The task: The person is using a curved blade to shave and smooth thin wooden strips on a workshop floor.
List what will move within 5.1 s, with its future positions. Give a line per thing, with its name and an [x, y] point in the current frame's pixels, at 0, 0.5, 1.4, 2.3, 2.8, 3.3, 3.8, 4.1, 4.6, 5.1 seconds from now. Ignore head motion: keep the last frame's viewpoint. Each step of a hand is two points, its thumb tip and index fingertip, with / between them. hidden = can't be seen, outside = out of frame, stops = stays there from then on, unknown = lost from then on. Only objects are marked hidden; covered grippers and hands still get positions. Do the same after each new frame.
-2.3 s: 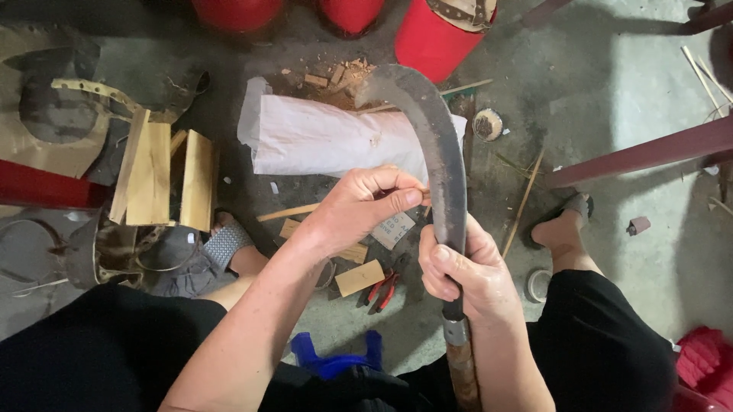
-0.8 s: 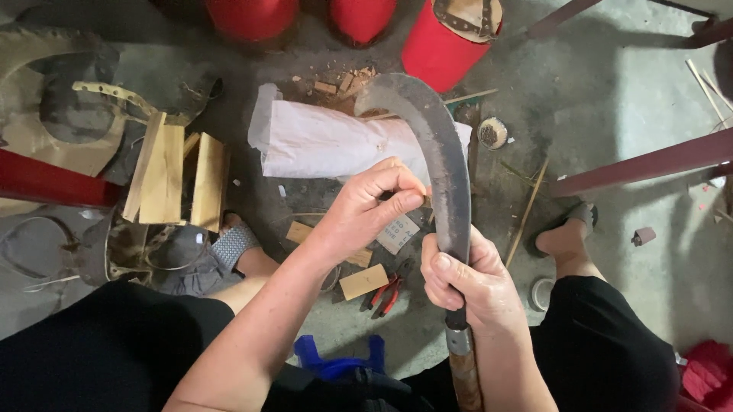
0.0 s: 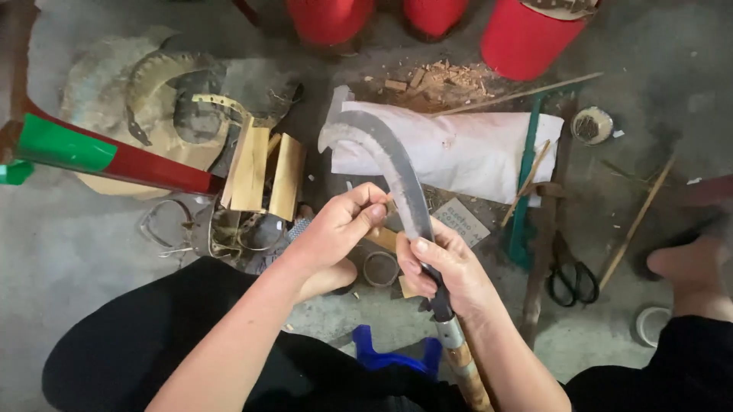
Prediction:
thin bamboo strip: [387, 204] [384, 207] [388, 213] [392, 216] stops
left hand: [383, 206]/[390, 217] [381, 209]/[386, 222] [384, 211]/[386, 225] [389, 213]/[384, 232] [390, 210]/[384, 228] stops
right hand: [414, 237]/[408, 241] [410, 241]/[408, 246] [411, 251]/[409, 255] [401, 270]/[406, 262] [405, 267]/[405, 264] [407, 268]/[407, 263] [408, 266]/[407, 260] stops

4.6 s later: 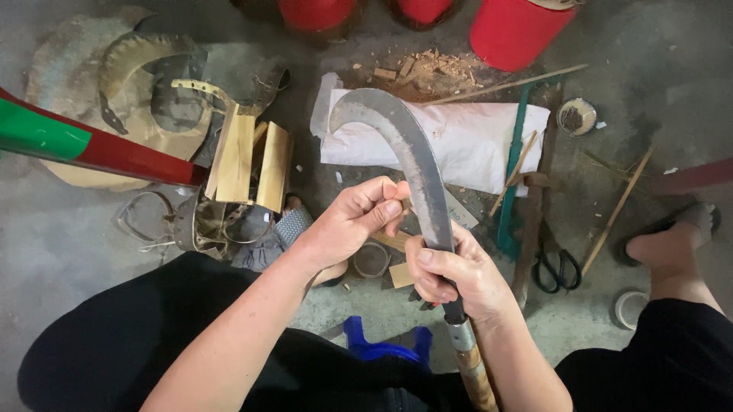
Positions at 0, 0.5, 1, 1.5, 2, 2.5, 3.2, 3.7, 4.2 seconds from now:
curved sickle blade with wooden handle: [434, 222] [436, 223] [434, 222] [444, 218] [446, 219] [456, 226] [455, 227] [437, 230] [458, 224]
thin bamboo strip: [405, 204] [407, 204] [407, 204] [414, 205] [324, 217] [306, 223] [365, 175] [377, 188] [393, 206]
left hand: [401, 199]/[397, 217] [403, 200]/[398, 216] [402, 200]/[397, 217] [410, 200]/[405, 217] [408, 199]/[412, 208] [410, 198]/[412, 202] [357, 190]/[364, 179] [390, 181]/[404, 172] [402, 191]/[401, 198]
right hand: [418, 252]/[418, 246] [421, 251]/[419, 245] [418, 250]/[419, 247] [426, 246]/[424, 242] [427, 250]/[419, 234] [437, 250]/[430, 228] [444, 262]/[422, 187] [420, 266]/[405, 215] [437, 271]/[428, 186]

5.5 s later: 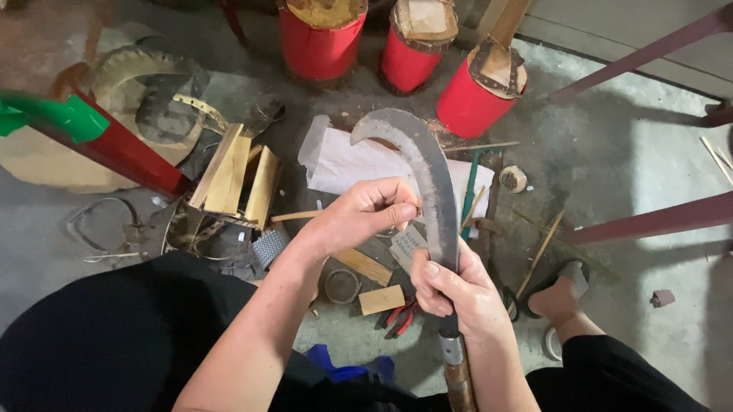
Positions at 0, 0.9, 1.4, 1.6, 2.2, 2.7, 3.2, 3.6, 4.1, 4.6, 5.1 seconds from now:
thin bamboo strip: [309, 214] [313, 215] [308, 221] [299, 239] [269, 270] [277, 268] [286, 264] [296, 251] [295, 249] [298, 245] [300, 245]
left hand: [412, 212]/[410, 215] [417, 207]/[413, 219] [416, 206]/[413, 217] [415, 208]/[412, 219] [413, 206]/[404, 239] [419, 203]/[412, 236] [416, 213]/[412, 242] [414, 210]/[410, 241] [416, 212]/[405, 243] [416, 213]/[403, 242] [420, 213]/[412, 244]
right hand: [430, 268]/[416, 233] [422, 260]/[423, 250] [419, 256]/[424, 241] [419, 257]/[426, 243] [428, 252]/[425, 255] [418, 247]/[423, 273] [422, 246]/[428, 276] [423, 258]/[412, 193] [419, 259]/[407, 201] [423, 258]/[409, 202] [417, 250]/[423, 256]

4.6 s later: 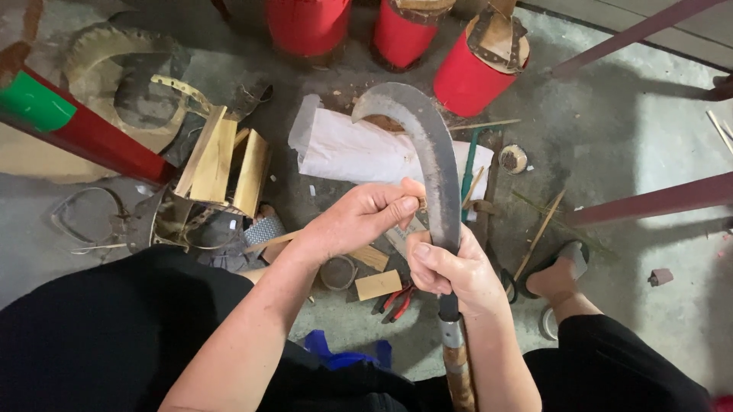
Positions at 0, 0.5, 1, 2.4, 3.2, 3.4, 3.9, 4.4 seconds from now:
curved sickle blade with wooden handle: [444, 219] [440, 218] [441, 216] [401, 255] [380, 256] [394, 262] [435, 207] [451, 221]
thin bamboo strip: [289, 237] [290, 237] [409, 197] [664, 139] [645, 83] [522, 112] [251, 177] [315, 169]
left hand: [413, 201]/[399, 231] [417, 202]/[408, 234] [400, 190]/[386, 213] [652, 144]/[636, 144] [628, 92]/[614, 93] [607, 117]/[618, 117] [376, 183]/[380, 193] [412, 184]/[408, 207]
right hand: [420, 249]/[405, 190] [413, 241]/[419, 247] [418, 238]/[406, 174] [383, 233]/[363, 201] [363, 250]/[343, 212] [371, 243]/[355, 206] [424, 215]/[411, 166] [433, 254]/[415, 190]

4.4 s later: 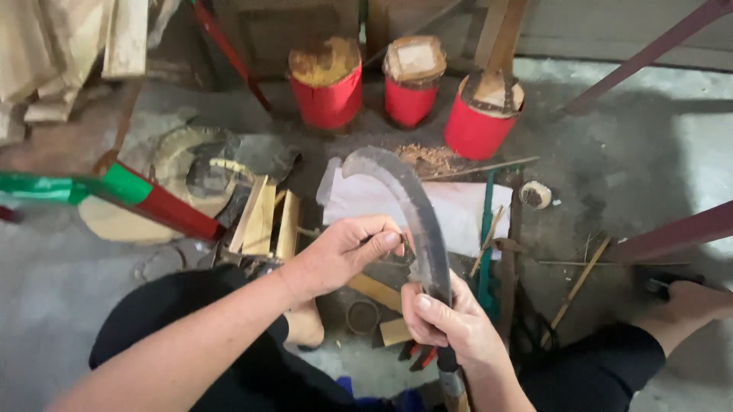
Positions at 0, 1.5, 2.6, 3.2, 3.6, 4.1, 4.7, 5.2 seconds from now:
curved sickle blade with wooden handle: [434, 268] [440, 267] [435, 269] [443, 270] [444, 270] [444, 270] [454, 268] [450, 268]
thin bamboo strip: [315, 235] [411, 247] hidden [331, 239] [338, 226] [333, 224] [328, 245] [327, 251]
left hand: [396, 238]/[398, 258] [406, 247]/[410, 261] [413, 253]/[410, 272] [415, 253]/[426, 265] [413, 252]/[418, 263] [414, 256]/[414, 261] [421, 255]/[416, 272] [420, 258]/[427, 265]
right hand: [419, 298]/[402, 243] [425, 296]/[405, 277] [412, 301]/[409, 280] [428, 303]/[411, 281] [430, 303]/[412, 286] [423, 304]/[415, 299] [428, 303]/[411, 283] [426, 295]/[418, 297]

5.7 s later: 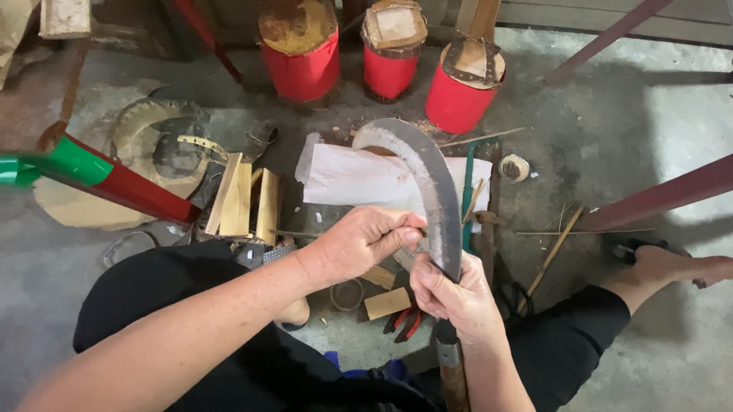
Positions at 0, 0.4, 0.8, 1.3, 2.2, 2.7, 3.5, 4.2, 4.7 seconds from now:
curved sickle blade with wooden handle: [446, 245] [473, 240] [474, 242] [475, 243] [475, 245] [476, 247] [501, 244] [531, 248] [525, 246]
thin bamboo strip: [314, 236] [432, 229] [441, 230] [445, 230] [292, 235] [312, 229] [359, 190] [395, 185] [383, 210]
left hand: [415, 236]/[427, 230] [422, 235]/[414, 259] [424, 232]/[405, 265] [430, 232]/[402, 265] [424, 240]/[441, 231] [425, 238]/[423, 249] [469, 210]/[427, 246] [482, 224]/[477, 230] [484, 231]/[484, 241]
right hand: [421, 266]/[419, 270] [443, 266]/[437, 212] [443, 263]/[437, 293] [442, 263]/[442, 291] [451, 263]/[438, 282] [450, 274]/[427, 232] [483, 278]/[462, 209] [504, 281]/[492, 211] [490, 270]/[476, 220]

